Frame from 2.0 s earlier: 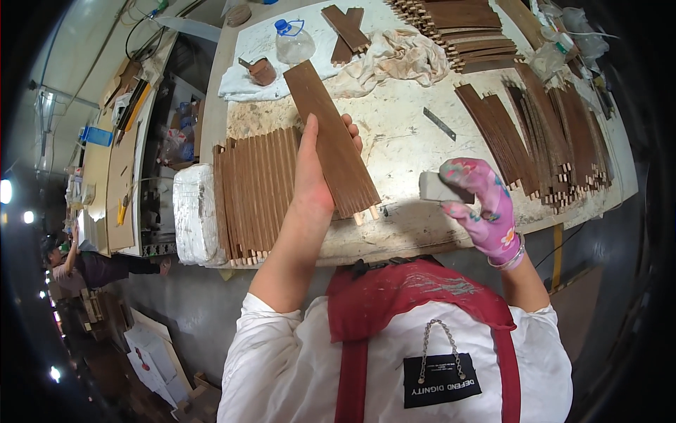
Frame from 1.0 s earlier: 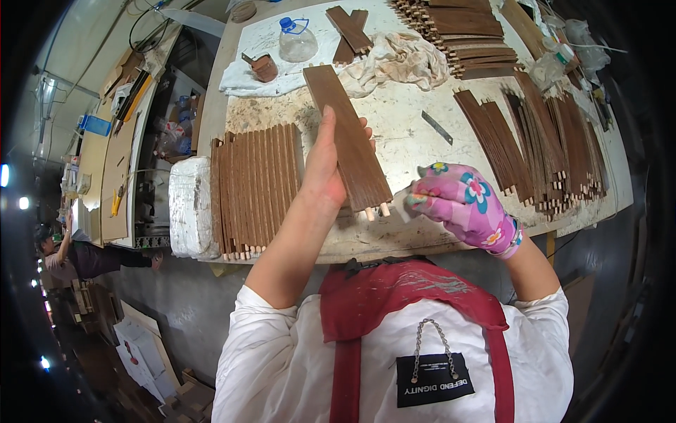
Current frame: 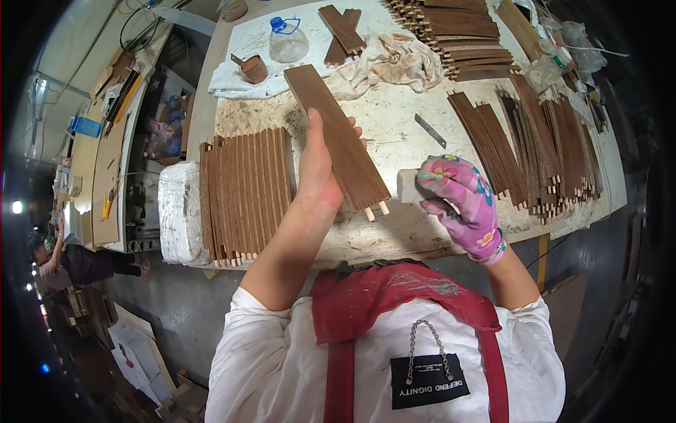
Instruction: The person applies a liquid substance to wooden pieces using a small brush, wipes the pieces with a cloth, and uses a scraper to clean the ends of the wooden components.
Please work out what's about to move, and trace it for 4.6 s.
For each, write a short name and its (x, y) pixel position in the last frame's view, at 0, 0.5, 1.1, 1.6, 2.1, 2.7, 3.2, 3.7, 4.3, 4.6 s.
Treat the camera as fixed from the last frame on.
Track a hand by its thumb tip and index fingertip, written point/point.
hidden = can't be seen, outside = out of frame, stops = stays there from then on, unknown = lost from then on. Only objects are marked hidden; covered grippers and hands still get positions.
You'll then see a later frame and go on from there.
brown wooden slat with dowels: (339, 139) (329, 140) (326, 128) (312, 137) (342, 147) (353, 148) (411, 185) (413, 163) stops
gray sanding block: (414, 186) (391, 194) (421, 185) (420, 186) (339, 209) (354, 218) (478, 174) (446, 178) (441, 185) (445, 180)
stained cream cloth: (391, 63) (391, 63) (391, 63) (391, 63) (391, 63) (391, 63) (391, 63) (391, 63) (390, 88) (390, 111)
left hand: (309, 110)/(345, 120) (303, 111)/(336, 120) (289, 107)/(336, 108) (280, 107)/(328, 121) (335, 122)/(365, 140) (332, 117)/(374, 148) (402, 198)/(427, 171) (381, 80)/(385, 62) (370, 87)/(364, 83) (365, 131)/(375, 112)
right hand: (429, 207)/(423, 182) (411, 214)/(397, 195) (434, 206)/(432, 181) (431, 207)/(429, 180) (384, 215)/(347, 204) (395, 225)/(367, 217) (479, 189)/(484, 166) (457, 180)/(451, 170) (450, 188)/(445, 177) (459, 180)/(451, 168)

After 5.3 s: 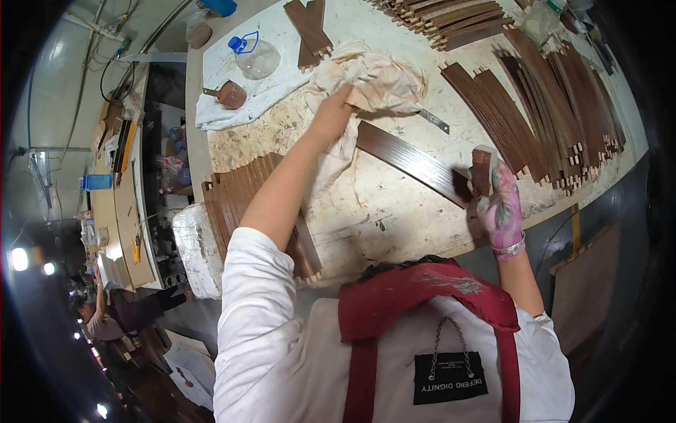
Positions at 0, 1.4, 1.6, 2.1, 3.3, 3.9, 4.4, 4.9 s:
brown wooden slat with dowels: (415, 163) (405, 154) (403, 152) (440, 159) (438, 177) (415, 177) (417, 163) (403, 173)
gray sanding block: (483, 171) (453, 175) (452, 176) (529, 155) (497, 191) (504, 188) (488, 167) (477, 168)
stained cream cloth: (368, 87) (355, 98) (360, 96) (349, 98) stops
left hand: (350, 106)/(355, 91) (340, 142)/(336, 115) (357, 146)/(350, 113) (396, 161)/(406, 132) (446, 194)/(455, 156) (445, 186)/(472, 179) (423, 176)/(433, 147) (417, 167)/(422, 145)
right hand: (493, 178)/(485, 159) (466, 173)/(454, 160) (464, 174)/(454, 161) (548, 164)/(534, 145) (498, 198)/(502, 183) (509, 194)/(510, 181) (495, 173)/(494, 158) (483, 178)/(483, 160)

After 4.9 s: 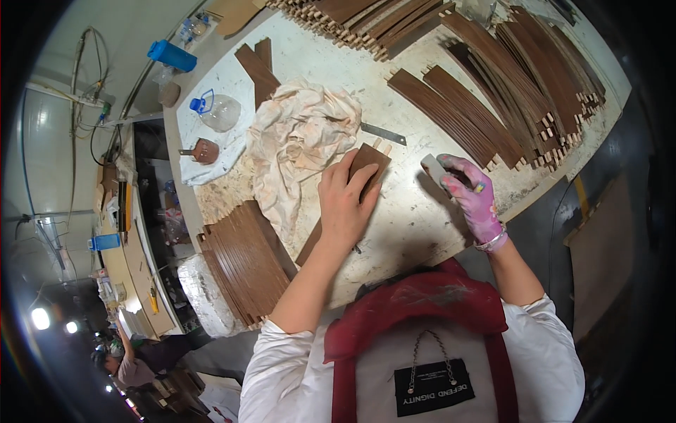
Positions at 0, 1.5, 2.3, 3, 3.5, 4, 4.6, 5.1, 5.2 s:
brown wooden slat with dowels: (343, 205) (341, 222) (341, 218) (338, 213) (340, 216) (351, 218) (348, 216) (371, 220) (373, 209)
gray sanding block: (436, 172) (418, 173) (418, 170) (414, 179) (421, 172) (421, 178) (412, 179) (400, 199) (388, 219)
left hand: (375, 187)/(372, 166) (389, 200)/(393, 184) (390, 199)/(392, 183) (386, 196)/(391, 183) (387, 199)/(391, 183) (390, 201)/(390, 183) (384, 203)/(381, 180) (371, 177)/(350, 174) (345, 162)/(331, 159)
right hand: (444, 181)/(442, 162) (423, 183)/(420, 163) (422, 176)/(421, 158) (423, 188)/(416, 172) (431, 180)/(425, 162) (431, 185)/(426, 168) (422, 183)/(414, 167) (411, 206)/(405, 187) (396, 225)/(389, 208)

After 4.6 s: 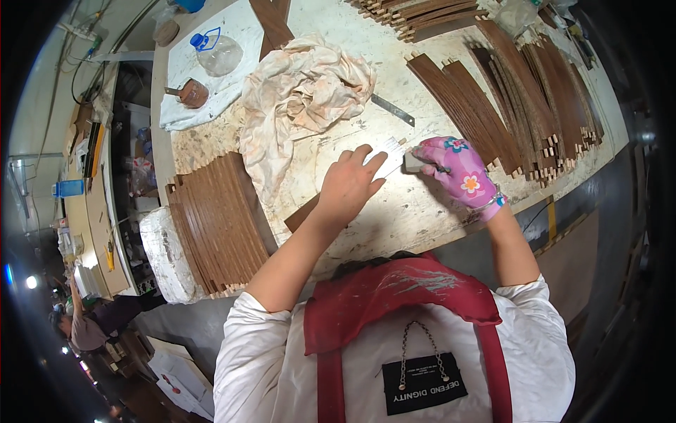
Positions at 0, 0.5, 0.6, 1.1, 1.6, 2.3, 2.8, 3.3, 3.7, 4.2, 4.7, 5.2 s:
brown wooden slat with dowels: (343, 187) (367, 196) (371, 185) (371, 185) (371, 185) (371, 185) (429, 144) (506, 118) (506, 118) hidden hidden hidden
gray sanding block: (416, 162) (406, 178) (390, 197) (324, 225) (321, 223) (355, 198) (499, 203) (498, 206) (483, 196) (435, 198) (418, 178) (405, 175)
stained cream cloth: (303, 97) (303, 97) (303, 97) (319, 94) (310, 83) (311, 85) (311, 85) (311, 85) (311, 85) (333, 78) (340, 52) (340, 52)
brown wooden slat with dowels: hidden hidden hidden hidden hidden hidden hidden hidden hidden (258, 218) (258, 218) (297, 206)
left hand: (380, 181)/(382, 157) (371, 152)/(350, 145) (349, 130)/(334, 125) (361, 122)/(360, 109) (348, 79)/(340, 71) (314, 147)/(332, 131) (409, 152)/(439, 150) (435, 129)/(442, 106) (435, 116)/(435, 95) (303, 73)/(295, 58) (257, 183)/(223, 157) (289, 175)/(268, 149)
right hand: (426, 168)/(420, 151) (419, 187)/(412, 168) (399, 204)/(391, 186) (332, 231)/(320, 212) (330, 231)/(320, 211) (366, 215)/(355, 192) (509, 220)/(499, 193) (507, 217)/(503, 194) (491, 207)/(487, 186) (447, 209)/(439, 189) (434, 173)/(418, 160) (418, 168)/(403, 154)

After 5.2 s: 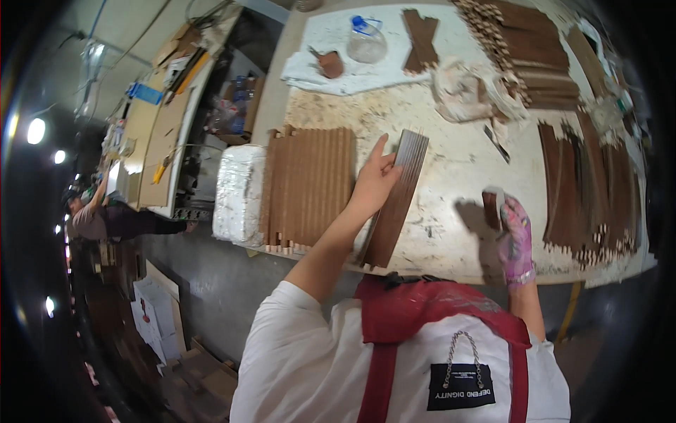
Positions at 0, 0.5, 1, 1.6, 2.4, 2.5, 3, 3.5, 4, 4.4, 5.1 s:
gray sanding block: (493, 208) (492, 191) (458, 213) (465, 220) (486, 138) (476, 127) (476, 122) (507, 136) (493, 135) (487, 137) (493, 183)
brown wooden slat with dowels: (396, 199) (428, 209) (429, 179) (428, 155) (415, 177) (420, 178) (420, 176) (428, 183) (439, 177) (434, 175) (411, 159)
left hand: (396, 171)/(385, 141) (412, 215)/(422, 203) (417, 176)/(442, 183) (408, 159)/(435, 160) (398, 214)/(408, 192) (399, 216)/(407, 193) (397, 220)/(398, 192) (416, 219)/(410, 179) (415, 206)/(411, 187) (415, 206)/(411, 189) (406, 156)/(412, 146)
right hand: (506, 206)/(496, 192) (502, 189)/(498, 180) (464, 225)/(468, 200) (469, 240)/(473, 214) (492, 152)/(494, 132) (482, 141)/(486, 120) (479, 136)/(486, 119) (510, 146)/(514, 129) (497, 151)/(504, 130) (491, 151)/(499, 131) (497, 195)/(502, 172)

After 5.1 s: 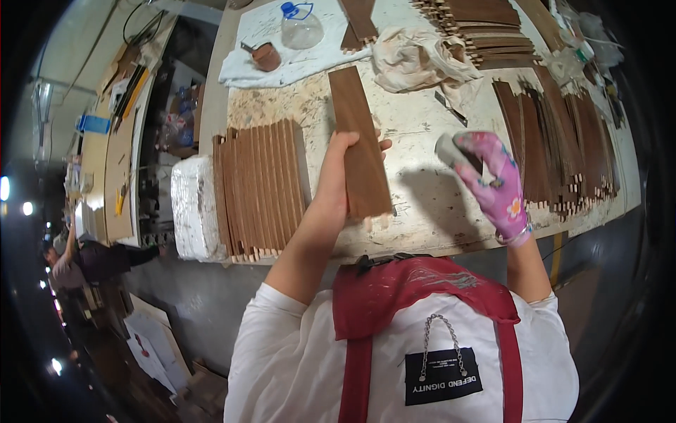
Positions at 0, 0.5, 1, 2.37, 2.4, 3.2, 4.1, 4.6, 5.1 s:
gray sanding block: (452, 153) (409, 206) (412, 204) (338, 63) stops
brown wooden slat with dowels: (360, 143) (361, 139) (368, 146) (337, 167) (340, 167) (345, 135) (393, 160) stops
flat metal scraper blade: (451, 109) (451, 109) (451, 109) (451, 109) (451, 109) (445, 104) (437, 213) (426, 220) (416, 222)
left hand: (355, 140)/(361, 129) (344, 114)/(377, 128) (345, 118)/(375, 131) (314, 155)/(347, 165) (316, 154)/(348, 164) (319, 122)/(354, 126) (384, 146)/(393, 145) (406, 179)/(412, 156) (405, 178)/(411, 157)
right hand: (459, 166)/(461, 141) (429, 221)/(415, 197) (438, 219)/(422, 209) (468, 97)/(477, 90) (465, 93)/(474, 85) (459, 115)/(459, 112) (441, 219)/(442, 213) (437, 223)/(428, 216) (421, 226)/(409, 216)

